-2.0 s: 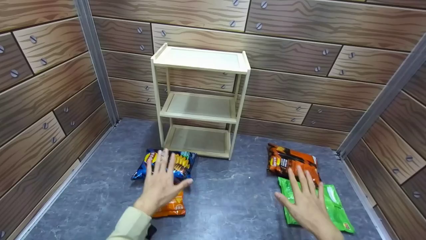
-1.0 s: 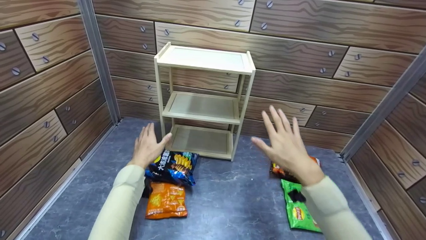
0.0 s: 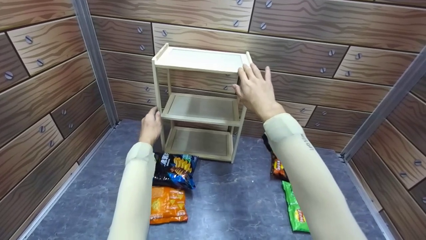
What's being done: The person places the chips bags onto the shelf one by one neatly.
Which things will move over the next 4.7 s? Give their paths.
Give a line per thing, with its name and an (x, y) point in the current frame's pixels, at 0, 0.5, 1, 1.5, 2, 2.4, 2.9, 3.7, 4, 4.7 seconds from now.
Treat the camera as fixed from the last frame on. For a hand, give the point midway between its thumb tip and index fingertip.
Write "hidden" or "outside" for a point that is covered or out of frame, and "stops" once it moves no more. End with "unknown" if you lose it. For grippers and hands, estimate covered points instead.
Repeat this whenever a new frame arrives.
three-tier wooden shelf: (202, 107) (205, 107) (219, 111) (229, 114) (233, 115) (236, 118) (242, 123) (247, 131) stops
left hand: (166, 113) (169, 114) (183, 116) (194, 118) (196, 119) (199, 121) (203, 126) (207, 135) stops
right hand: (242, 81) (249, 82) (265, 85) (278, 89) (285, 93) (290, 95) (300, 101) (306, 108) (305, 108) (289, 102)

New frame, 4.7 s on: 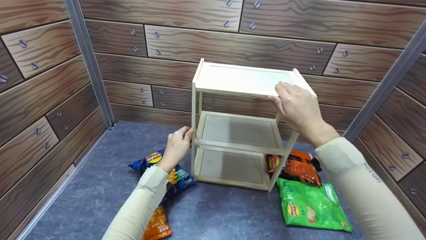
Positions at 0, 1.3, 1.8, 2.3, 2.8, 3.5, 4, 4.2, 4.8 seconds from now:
left hand: (201, 134) (191, 174) (185, 176) (182, 172) (179, 169) (176, 163) (172, 165) (171, 170) (168, 183)

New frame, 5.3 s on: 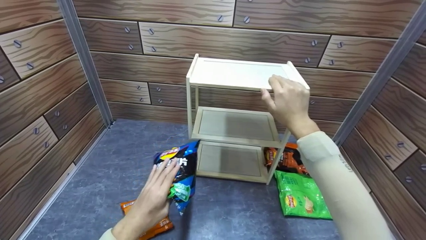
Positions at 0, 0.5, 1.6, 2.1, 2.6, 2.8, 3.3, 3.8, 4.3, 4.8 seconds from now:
blue and black chips bag: (176, 175) (202, 170) (234, 144) (245, 130) (254, 122) (258, 122) (261, 123) stops
left hand: (177, 180) (204, 174) (239, 148) (253, 134) (266, 125) (269, 125) (275, 131) (274, 137) (273, 137) (262, 128)

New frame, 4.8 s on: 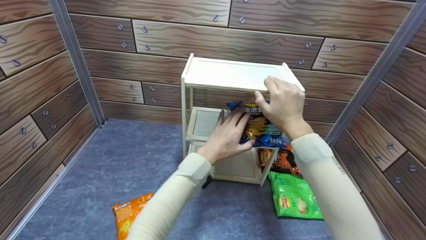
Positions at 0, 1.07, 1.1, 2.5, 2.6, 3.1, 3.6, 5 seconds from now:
small orange chips bag: (134, 215) (134, 215) (134, 215) (138, 218) (139, 218) (141, 215) (144, 210) (168, 198)
left hand: (257, 129) (195, 144) (192, 145) (165, 214) (165, 218) (163, 216) (165, 209) (170, 181)

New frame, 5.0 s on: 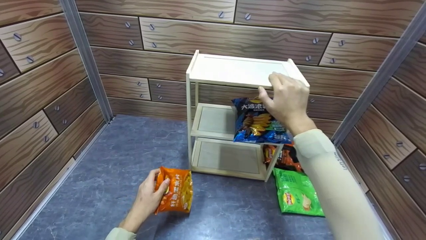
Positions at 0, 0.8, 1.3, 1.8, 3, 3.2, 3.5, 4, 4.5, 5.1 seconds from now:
small orange chips bag: (173, 191) (180, 202) (182, 204) (181, 203) (181, 199) (181, 199) (182, 199) (186, 196) (188, 187) (194, 172)
left hand: (175, 175) (184, 179) (188, 176) (197, 189) (200, 203) (199, 204) (200, 204) (201, 200) (199, 192) (200, 176)

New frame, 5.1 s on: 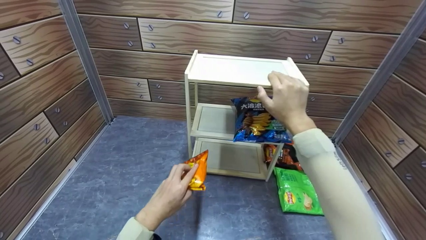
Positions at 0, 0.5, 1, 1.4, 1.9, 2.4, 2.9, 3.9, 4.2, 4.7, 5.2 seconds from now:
small orange chips bag: (194, 172) (198, 153) (209, 138) (214, 126) (215, 119) stops
left hand: (200, 176) (203, 158) (215, 144) (219, 130) (223, 122) (225, 124) (232, 128) (229, 130) (229, 123) (220, 95) (224, 80)

